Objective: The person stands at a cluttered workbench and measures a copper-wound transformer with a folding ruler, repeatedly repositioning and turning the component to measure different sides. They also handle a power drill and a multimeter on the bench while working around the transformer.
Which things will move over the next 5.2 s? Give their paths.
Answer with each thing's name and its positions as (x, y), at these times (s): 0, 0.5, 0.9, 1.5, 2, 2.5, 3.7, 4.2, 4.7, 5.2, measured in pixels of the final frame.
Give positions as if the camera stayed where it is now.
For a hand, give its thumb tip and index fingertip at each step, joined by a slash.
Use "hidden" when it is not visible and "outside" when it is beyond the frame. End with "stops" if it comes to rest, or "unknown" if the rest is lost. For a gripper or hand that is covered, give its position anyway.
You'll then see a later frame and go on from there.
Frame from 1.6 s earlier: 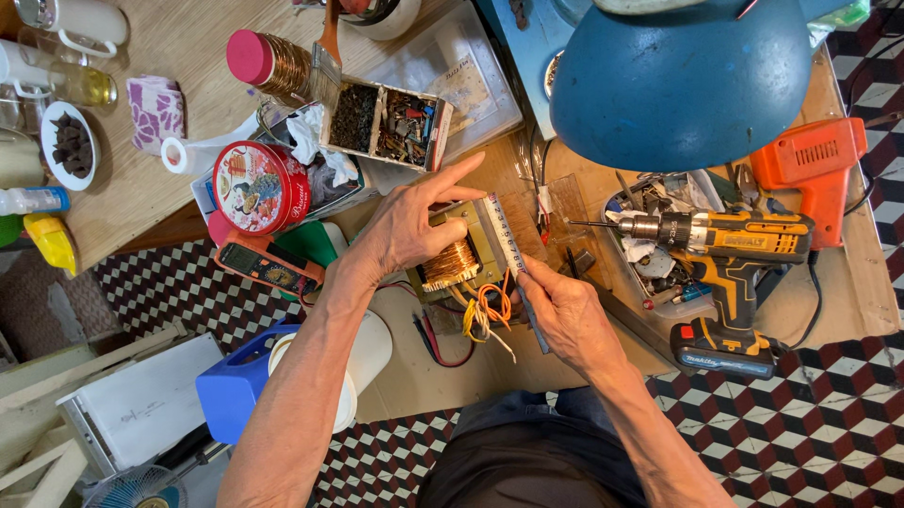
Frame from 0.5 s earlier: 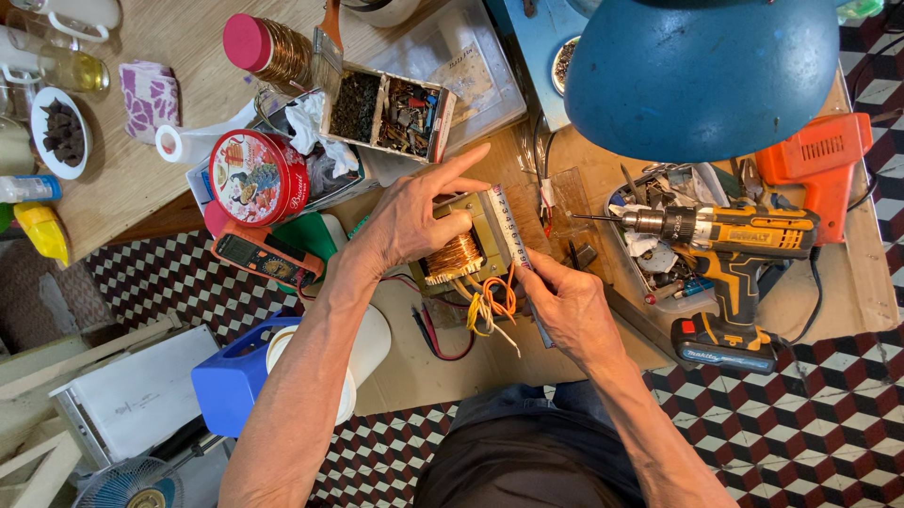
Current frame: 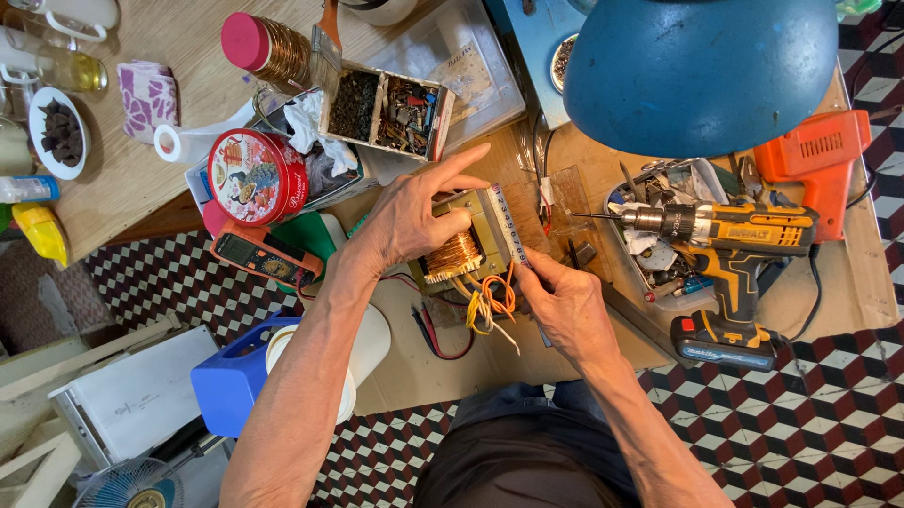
left hand: (458, 222)/(482, 146) (456, 221)/(482, 147) (456, 219)/(482, 145) (461, 217)/(488, 141) (457, 221)/(484, 147) (457, 197)/(460, 149) (445, 170)/(440, 199) (452, 171)/(478, 185) (450, 185)/(476, 186) (451, 176)/(474, 189)
right hand: (521, 270)/(514, 249) (520, 268)/(513, 247) (520, 268)/(513, 247) (522, 268)/(515, 247) (521, 270)/(512, 251) (524, 264)/(516, 244) (531, 265)/(525, 264) (516, 265)/(514, 266) stops

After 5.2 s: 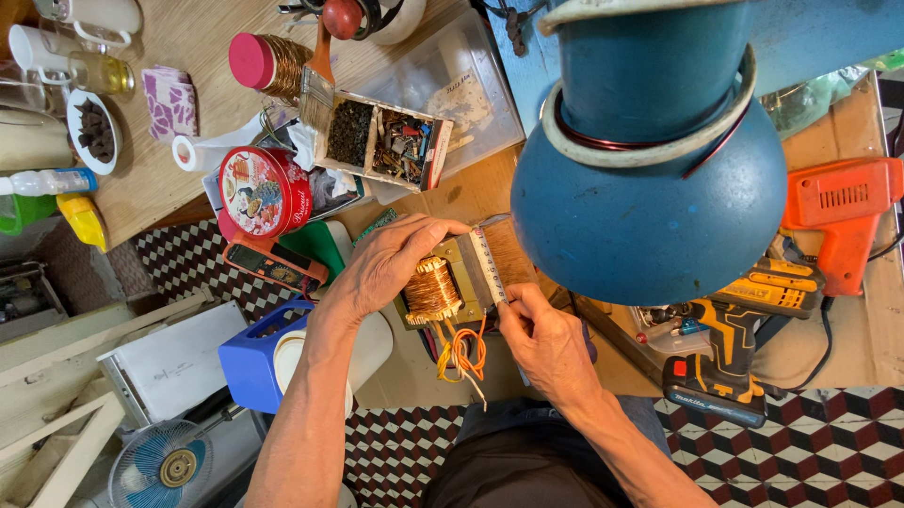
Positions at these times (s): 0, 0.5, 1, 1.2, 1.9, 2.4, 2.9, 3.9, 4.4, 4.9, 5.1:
white numbered ruler strip: (499, 295) (496, 294) (495, 294) (498, 302) (513, 327) (518, 344) stops
right hand: (503, 311)/(507, 299) (502, 310)/(506, 296) (501, 314)/(504, 299) (503, 316)/(502, 290) (521, 346)/(518, 314) (524, 364)/(524, 334) stops

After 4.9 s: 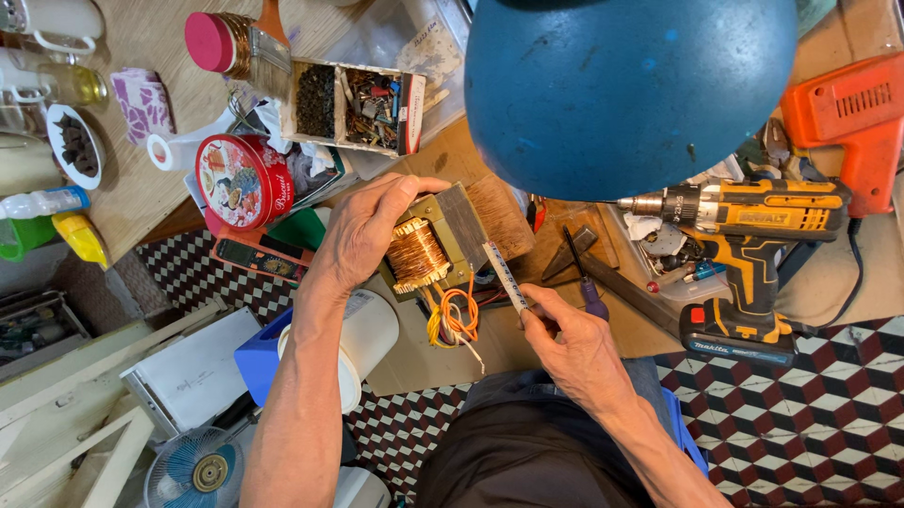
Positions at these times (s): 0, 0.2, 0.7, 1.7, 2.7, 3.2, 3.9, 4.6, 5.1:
copper-wound transformer: (429, 247) (427, 243) (422, 240) (417, 228) (432, 201) (418, 207) (427, 206) stops
white numbered ruler strip: (516, 298) (518, 295) (519, 295) (588, 216) (484, 167) (484, 182) stops
left hand: (405, 178)/(439, 190) (406, 177)/(438, 183) (406, 173)/(436, 177) (410, 159)/(432, 150) (388, 254)/(395, 208) (382, 263)/(393, 210) (385, 267)/(403, 216) stops
right hand: (526, 322)/(522, 289) (526, 317)/(523, 284) (525, 314)/(522, 282) (597, 223)/(589, 207) (501, 191)/(480, 144) (475, 209)/(463, 161) (472, 203)/(451, 168) stops

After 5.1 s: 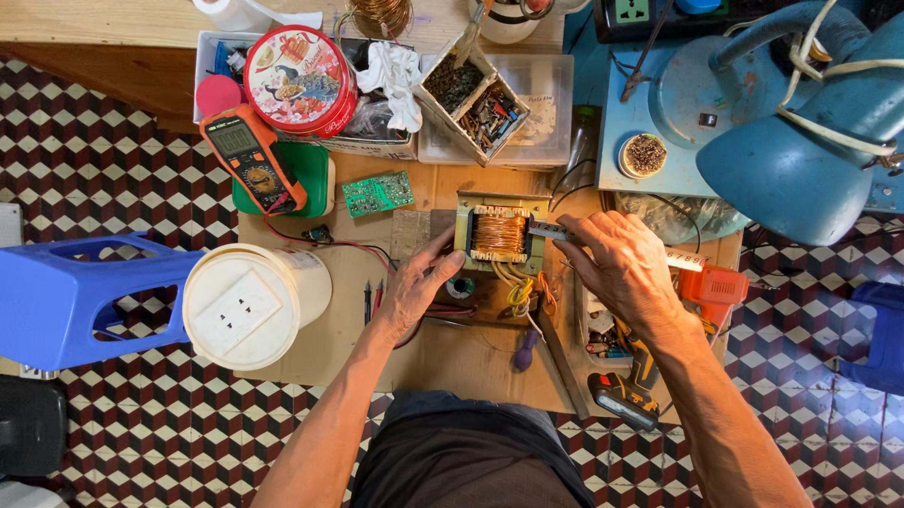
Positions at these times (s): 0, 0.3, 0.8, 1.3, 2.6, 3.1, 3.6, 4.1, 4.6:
white numbered ruler strip: (582, 240) (576, 235) (579, 235) (581, 231) (604, 230) (605, 234) (576, 260) (561, 250) (584, 227)
left hand: (458, 257)/(457, 226) (458, 255)/(454, 224) (459, 255)/(456, 223) (456, 255)/(454, 223) (456, 255)/(456, 223) (455, 258)/(454, 229) (444, 267)/(435, 243) (446, 264)/(440, 242) (456, 254)/(455, 227)
right hand: (560, 246)/(565, 221) (560, 245)/(565, 222) (558, 244)/(566, 223) (553, 240)/(563, 223) (553, 239)/(563, 218) (552, 244)/(564, 224) (540, 252)/(535, 252) (532, 249)/(536, 269) (586, 229)/(582, 220)

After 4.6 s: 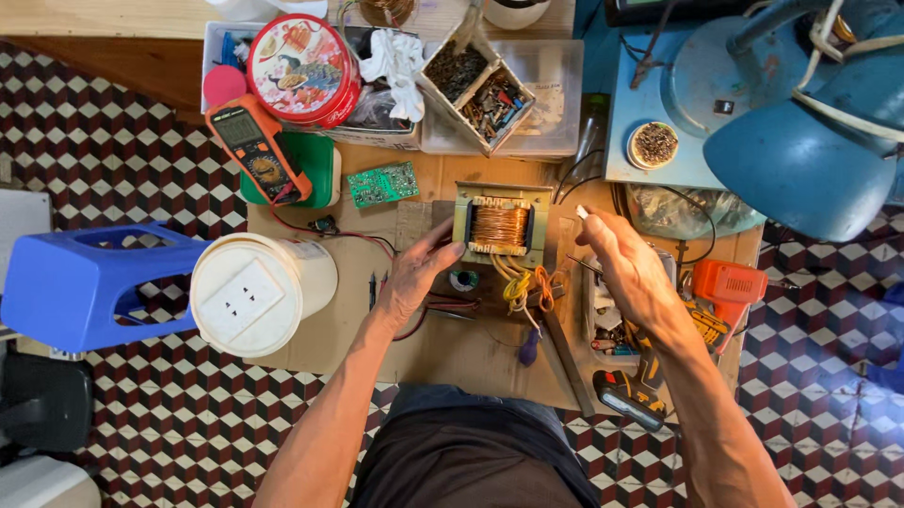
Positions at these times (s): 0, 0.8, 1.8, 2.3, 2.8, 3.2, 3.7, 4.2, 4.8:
copper-wound transformer: (500, 226) (507, 212) (507, 211) (507, 211) (507, 219) (505, 224) (510, 235) (505, 246) (501, 247)
white numbered ruler strip: (588, 220) (592, 336) (506, 357) (589, 348) (587, 265) (579, 243) (600, 267) (584, 309) (617, 300)
left hand: (456, 248)/(457, 220) (458, 229)/(464, 224) (453, 308)/(482, 302) (457, 273)/(429, 188) (485, 266)/(467, 168) (482, 267)/(469, 173) (494, 266)/(476, 206) (487, 245)/(477, 231) (481, 299)/(486, 283)
right hand: (588, 223)/(587, 213) (579, 305)/(580, 291) (504, 341)/(493, 357) (586, 329)/(576, 330) (570, 236)/(555, 254) (550, 229)/(552, 228) (587, 227)/(574, 257) (557, 224)/(562, 264) (612, 322)/(590, 322)

